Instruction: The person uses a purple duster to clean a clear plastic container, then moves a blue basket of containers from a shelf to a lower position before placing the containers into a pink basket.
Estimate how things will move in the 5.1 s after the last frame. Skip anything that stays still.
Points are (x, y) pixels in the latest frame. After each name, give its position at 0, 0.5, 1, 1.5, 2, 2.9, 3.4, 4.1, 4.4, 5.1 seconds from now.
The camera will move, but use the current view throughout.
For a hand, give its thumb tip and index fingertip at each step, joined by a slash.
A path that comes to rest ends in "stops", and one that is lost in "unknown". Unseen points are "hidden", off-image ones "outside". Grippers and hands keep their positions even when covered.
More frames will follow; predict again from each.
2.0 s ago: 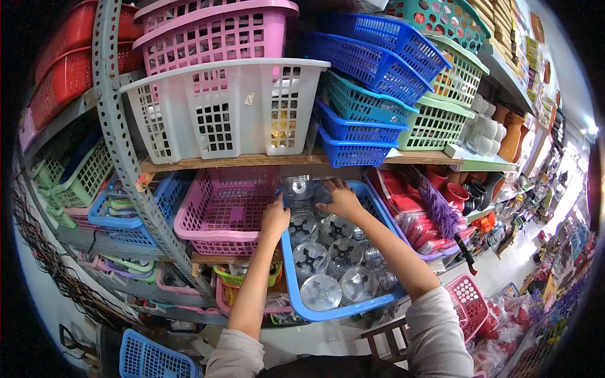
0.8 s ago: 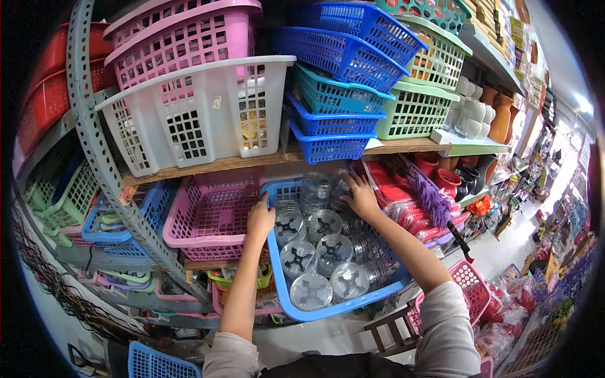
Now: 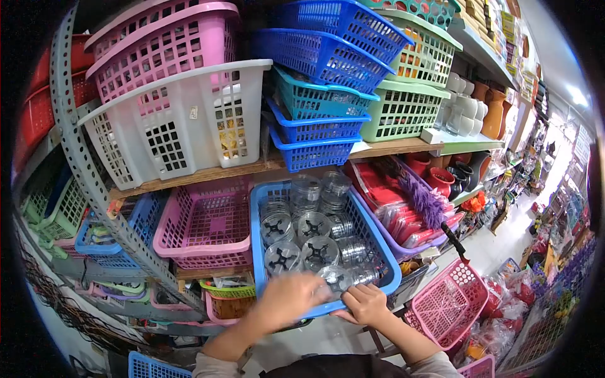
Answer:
large light-blue plastic basket: (320, 244) (309, 221) (306, 212) stops
purple and brown feather duster: (423, 200) (423, 200) (423, 200) (423, 200) (423, 200) (423, 200) (423, 200) (423, 200) (423, 200) (422, 241)
clear round plastic container: hidden hidden hidden hidden outside outside outside (399, 306) (368, 292) (373, 281)
left hand: (327, 295)/(319, 284) (317, 277)/(313, 265) (318, 277)/(316, 252) (414, 363)/(425, 355) outside outside outside (397, 325)/(382, 285) (367, 310)/(357, 269) (362, 298)/(365, 267)
right hand: (331, 312)/(350, 302) (317, 273)/(334, 265) (320, 273)/(332, 248) (418, 372)/(436, 358) outside outside outside (404, 321)/(415, 293) (436, 259)/(445, 235) (449, 302)/(454, 290)

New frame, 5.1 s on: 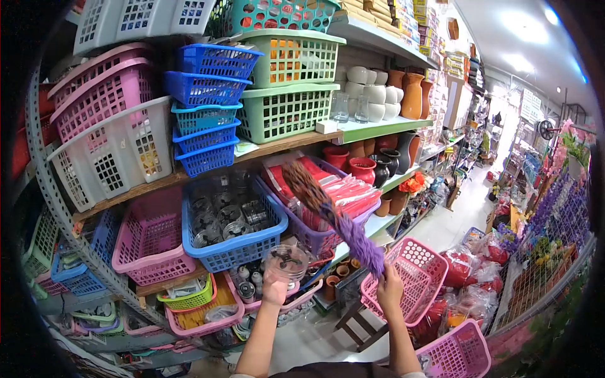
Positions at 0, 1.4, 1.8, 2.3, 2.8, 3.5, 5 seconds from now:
purple and brown feather duster: (338, 223) (320, 284) (313, 284) (317, 271) (306, 274) (302, 274) (308, 275)
clear round plastic container: (285, 263) (270, 283) (265, 284) (261, 287) (251, 286) (235, 272) (238, 269)
left hand: (278, 279)/(281, 253) (248, 272)/(270, 261) (258, 279)/(266, 266) (273, 300)/(257, 268) (228, 287)/(239, 269) (209, 274)/(235, 257) (214, 271)/(245, 257)
right hand: (381, 275)/(383, 262) (375, 319)/(374, 308) (371, 320)/(371, 308) (375, 309)/(375, 299) (369, 306)/(368, 300) (348, 312)/(347, 309) (362, 311)/(361, 305)

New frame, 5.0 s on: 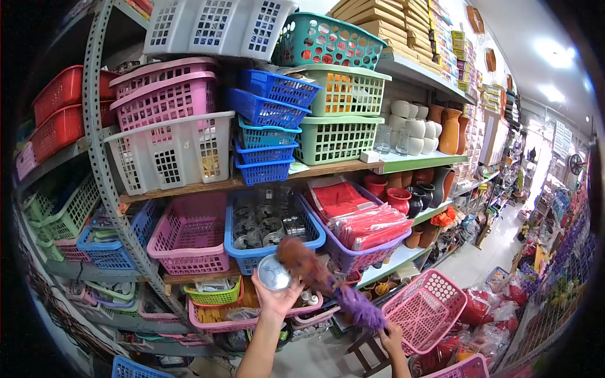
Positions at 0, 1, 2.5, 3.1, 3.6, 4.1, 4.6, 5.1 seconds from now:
large light-blue plastic basket: (272, 227) (272, 227) (272, 227) (271, 229) (270, 236) (274, 240) stops
purple and brown feather duster: (336, 288) (332, 301) (363, 212) stops
clear round plastic container: (275, 272) (298, 265) (314, 270) (312, 255) (298, 237) (287, 218) (289, 215) (286, 207)
left hand: (252, 270)/(283, 263) (265, 264)/(293, 256) (293, 256)/(323, 263) (271, 261)/(256, 250) (269, 269)/(259, 264) (270, 275)/(259, 271) stops
right hand: (379, 329)/(379, 323) (388, 336)/(385, 328) (318, 267)/(320, 248) (331, 245)/(317, 243) (320, 228)/(311, 225) (291, 229)/(289, 213) (293, 229)/(290, 212) (288, 258)/(295, 261)

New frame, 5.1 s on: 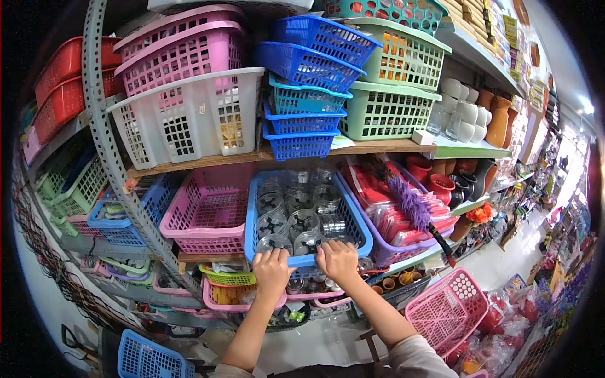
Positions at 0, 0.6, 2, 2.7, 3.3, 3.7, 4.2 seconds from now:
large light-blue plastic basket: (304, 219) (304, 201) (304, 206) stops
clear round plastic container: hidden hidden outside outside outside (491, 365) (416, 301)
left hand: (292, 267)/(285, 261) (302, 244)/(290, 230) outside outside outside (484, 369)/(495, 348) (399, 298)/(410, 277)
right hand: (319, 249)/(326, 253) (318, 233)/(322, 224) outside outside outside (492, 375)/(493, 369) (443, 302)/(454, 293)

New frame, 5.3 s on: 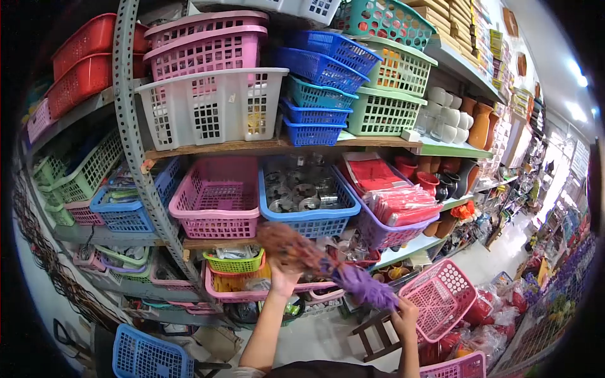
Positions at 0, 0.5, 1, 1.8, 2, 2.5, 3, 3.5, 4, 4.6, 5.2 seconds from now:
purple and brown feather duster: (333, 269) (343, 267) (362, 265) (351, 278) (352, 275) (387, 246) (355, 269) (371, 262) (365, 269) (366, 269) (360, 273)
clear round plastic container: (286, 260) (287, 247) (297, 241) (321, 240) (325, 241) (324, 242) (316, 245) (326, 244) (328, 249) (325, 254) (322, 263)
left hand: (272, 253)/(290, 239) (270, 239)/(288, 227) (277, 232)/(296, 224) (294, 233)/(313, 225) (308, 240)/(320, 236) (300, 234)/(327, 231) (297, 234)/(324, 226) (320, 247)/(333, 243) (317, 249)/(326, 245) (312, 250)/(322, 246) (319, 253)/(323, 245)
right hand: (391, 307)/(392, 296) (404, 305)/(404, 295) (415, 305)/(417, 300) (411, 312)/(413, 307) (414, 310)/(417, 305) (417, 305)/(422, 303) (399, 313)/(401, 309) stops

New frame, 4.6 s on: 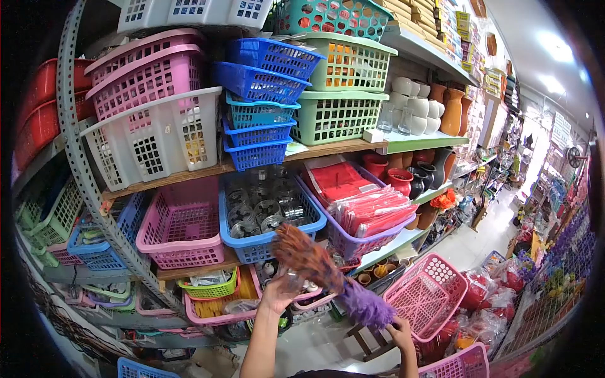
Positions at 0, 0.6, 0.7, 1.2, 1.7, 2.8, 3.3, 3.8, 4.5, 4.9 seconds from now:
purple and brown feather duster: (340, 283) (333, 289) (342, 278) (327, 288) (334, 280) (330, 291) (358, 256) (361, 194) (355, 198) (355, 198)
clear round plastic container: (292, 276) (289, 286) (292, 286) (285, 292) (277, 290) (279, 279) (287, 277) (298, 279) (309, 273) (324, 263)
left hand: (278, 273)/(287, 268) (284, 277)/(289, 266) (285, 282)/(290, 268) (282, 286)/(289, 273) (272, 278)/(282, 271) (255, 266)/(280, 257) (260, 265)/(292, 259) (273, 267)/(305, 261) (285, 261)/(313, 259) (273, 245)/(261, 233)
right hand: (386, 324)/(385, 320) (384, 326)/(385, 323) (384, 325)/(386, 322) (382, 325)/(382, 317) (379, 323)/(379, 317) (379, 328)/(381, 322) (397, 308)/(401, 303) (387, 221)/(386, 206) (304, 295)/(303, 253) (316, 280)/(328, 240)

